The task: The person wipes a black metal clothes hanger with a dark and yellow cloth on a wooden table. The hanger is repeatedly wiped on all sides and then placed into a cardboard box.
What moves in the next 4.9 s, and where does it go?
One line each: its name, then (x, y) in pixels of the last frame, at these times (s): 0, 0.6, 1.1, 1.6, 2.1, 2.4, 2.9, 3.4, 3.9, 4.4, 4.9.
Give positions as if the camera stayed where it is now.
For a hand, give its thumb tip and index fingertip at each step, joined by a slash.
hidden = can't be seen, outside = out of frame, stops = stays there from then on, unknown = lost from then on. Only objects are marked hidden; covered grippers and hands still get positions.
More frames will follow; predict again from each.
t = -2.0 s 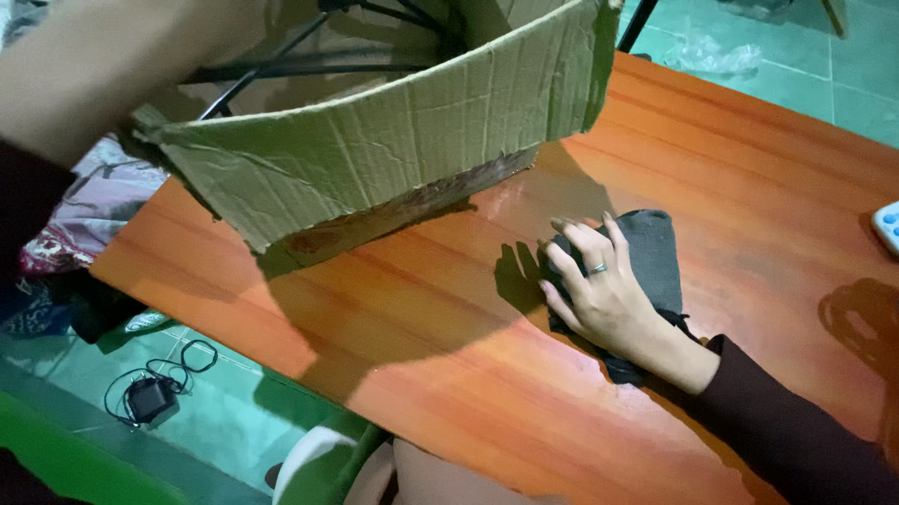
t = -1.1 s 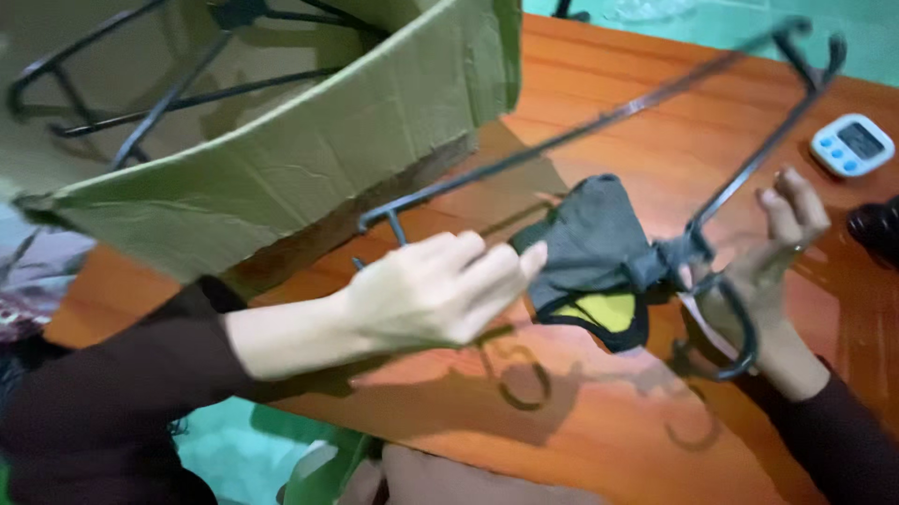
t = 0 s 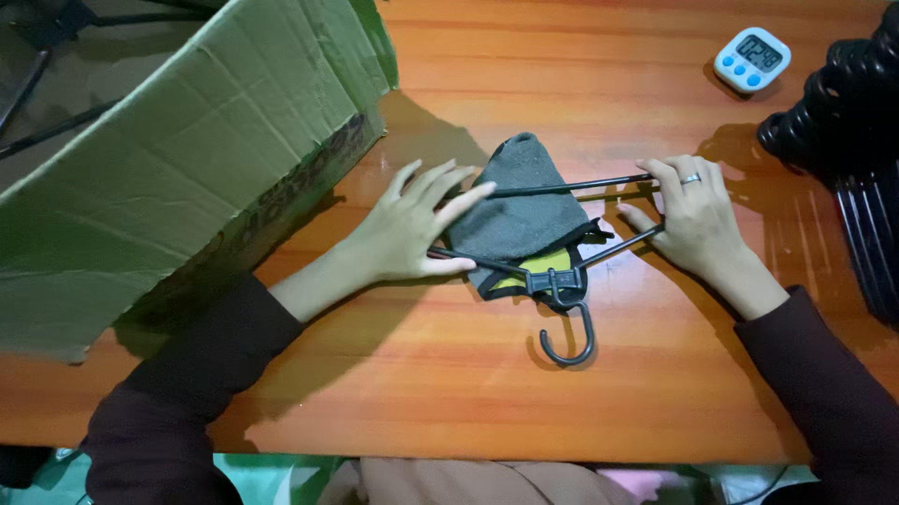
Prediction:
black clothes hanger: (545, 227) (543, 184) (550, 176) (537, 203) (523, 222) (518, 227) (525, 224) (546, 249) stops
gray and yellow cloth: (523, 224) (523, 224) (543, 231) (746, 173) (630, 158) (548, 213) (639, 156) (641, 185) (590, 231) (635, 207) (651, 196)
left hand: (473, 271)/(486, 187) (479, 245)/(457, 149) (477, 246)/(450, 149) (469, 266)/(446, 177) (471, 283)/(446, 196) (470, 278)/(438, 188) (466, 287)/(453, 203) (484, 314)/(472, 225) stops
right hand: (626, 209)/(646, 167) (646, 212)/(670, 187) (560, 300)/(563, 246) (750, 167)/(752, 140) (577, 178)/(586, 126) (522, 274)/(498, 214) (584, 181)/(578, 133) (603, 228)/(590, 163) (579, 290)/(548, 231) (587, 253)/(586, 189) (597, 228)/(603, 169)

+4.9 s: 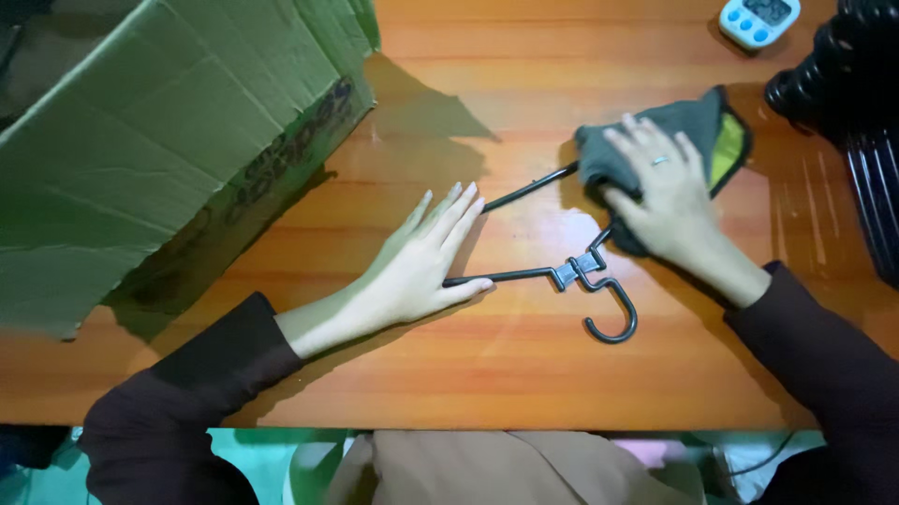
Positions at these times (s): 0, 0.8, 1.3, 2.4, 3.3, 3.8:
black clothes hanger: (551, 224) (553, 224) (549, 224) (556, 221) (546, 230) (497, 253)
gray and yellow cloth: (660, 161) (666, 141) (544, 197) (619, 156) (538, 233) (486, 253)
left hand: (488, 287)/(473, 198) (491, 287)/(475, 196) (491, 285)/(465, 182) (497, 284)/(472, 182) (454, 266)/(491, 217) (527, 318)/(550, 236)
right hand: (604, 196)/(611, 132) (619, 187)/(614, 118) (540, 284)/(491, 218) (597, 218)/(562, 157) (619, 219)/(613, 140) (582, 297)/(584, 196)

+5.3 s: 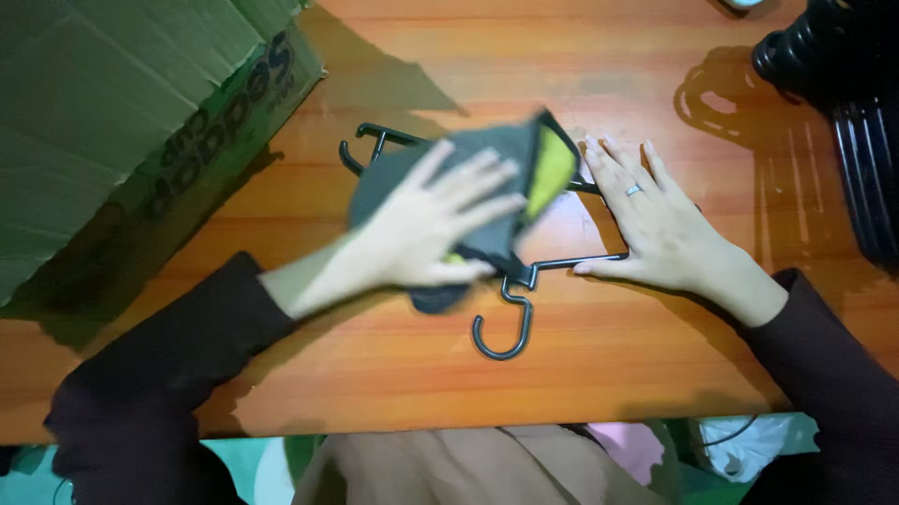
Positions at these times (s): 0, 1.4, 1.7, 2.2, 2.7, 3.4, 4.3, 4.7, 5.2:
black clothes hanger: (523, 215) (524, 206) (526, 209) (518, 208) (516, 210) (511, 197) (516, 204) stops
gray and yellow cloth: (461, 203) (458, 194) (470, 206) (413, 144) (417, 156) (373, 110) (434, 175) (390, 129) (480, 257)
left hand: (481, 269)/(513, 195) (496, 246)/(499, 166) (504, 252)/(518, 182) (462, 177)/(448, 112) (466, 197)/(463, 124) (421, 137)/(410, 71) (476, 221)/(481, 150) (444, 172)/(440, 103) (515, 335)/(539, 251)

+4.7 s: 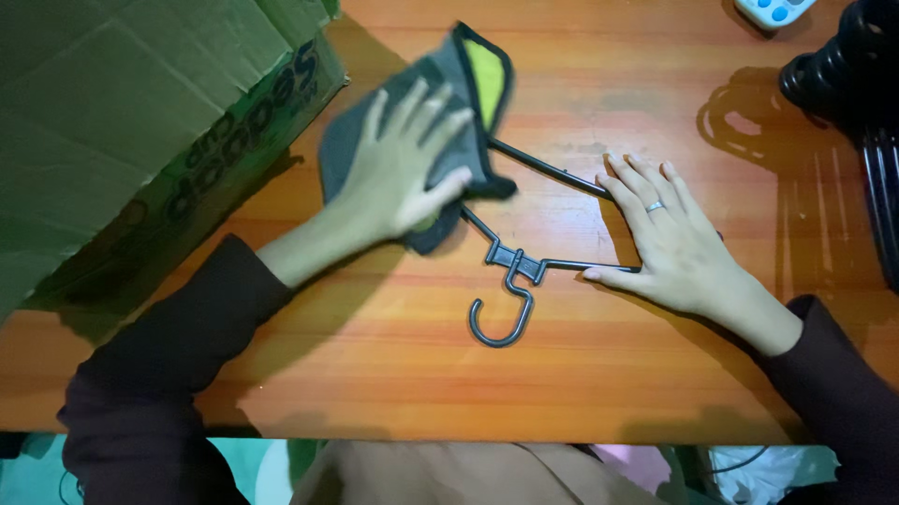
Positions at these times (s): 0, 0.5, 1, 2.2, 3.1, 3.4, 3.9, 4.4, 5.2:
gray and yellow cloth: (416, 137) (501, 268) (408, 131) (407, 119) (422, 121) (445, 146) (457, 153) (454, 146) (417, 111)
left hand: (467, 181)/(467, 113) (534, 348)/(561, 265) (469, 174)/(461, 102) (468, 163)/(457, 92) (468, 165)/(480, 105) (489, 206)/(504, 139) (490, 201)/(512, 143) (496, 207)/(511, 139) (465, 147)/(465, 88)

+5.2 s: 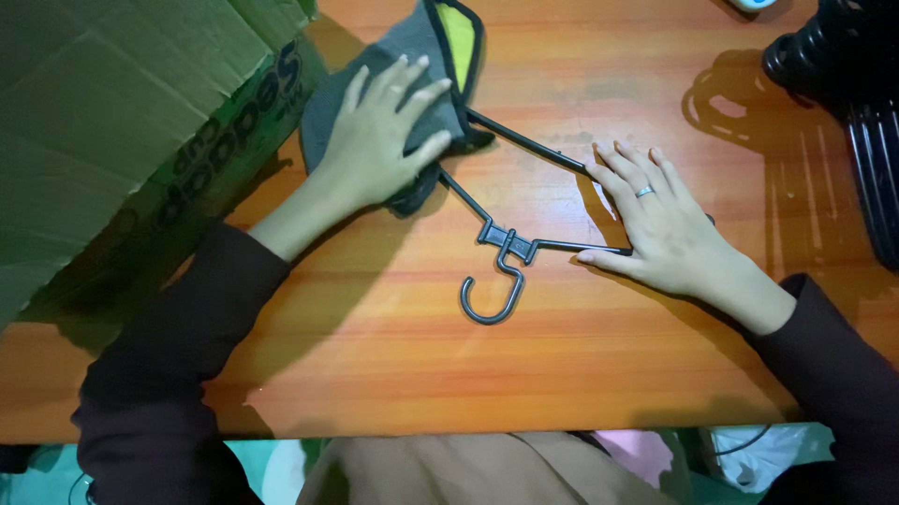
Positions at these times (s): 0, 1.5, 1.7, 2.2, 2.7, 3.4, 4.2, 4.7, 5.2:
gray and yellow cloth: (395, 107) (488, 210) (461, 168) (402, 107) (473, 185) (414, 121) (403, 111) (429, 134) (428, 131)
left hand: (445, 142)/(442, 82) (518, 269)/(547, 201) (496, 212)/(514, 145) (451, 147)/(450, 82) (502, 235)/(526, 174) (460, 166)/(465, 103) (453, 143)/(455, 84) (472, 183)/(483, 120) (466, 174)/(479, 113)

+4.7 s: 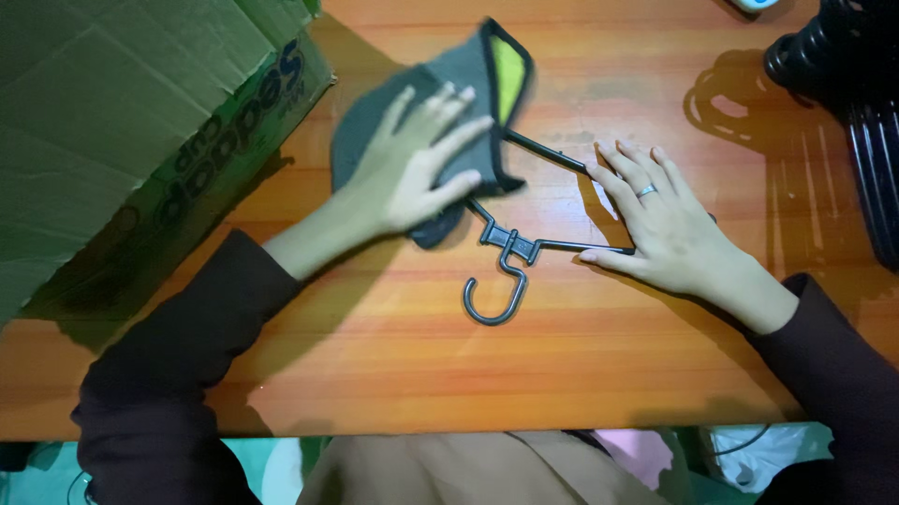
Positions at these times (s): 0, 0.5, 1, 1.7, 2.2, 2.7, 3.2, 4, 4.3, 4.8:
black clothes hanger: (531, 198) (531, 199) (556, 153) (567, 173) (574, 173) (496, 146) (484, 147) (495, 172) (503, 189) (505, 185)
gray and yellow cloth: (430, 133) (428, 130) (403, 103) (426, 113) (575, 164) (392, 125) (555, 178) (580, 199) (576, 193) (657, 210)
left hand: (473, 182)/(484, 119) (467, 173)/(480, 113) (431, 120)/(431, 69) (486, 162)/(478, 93) (619, 229)/(633, 154) (449, 178)/(444, 105) (597, 245)/(612, 167) (451, 212)/(428, 126) (468, 234)/(437, 133) (473, 239)/(434, 131)
right hand: (581, 260)/(595, 162) (581, 260)/(594, 168) (662, 195)/(667, 164) (636, 183)/(636, 151) (642, 182)/(659, 127) (614, 225)/(640, 143) (590, 250)/(619, 145) (530, 224)/(535, 135) (509, 240)/(517, 135) (587, 224)/(640, 137)

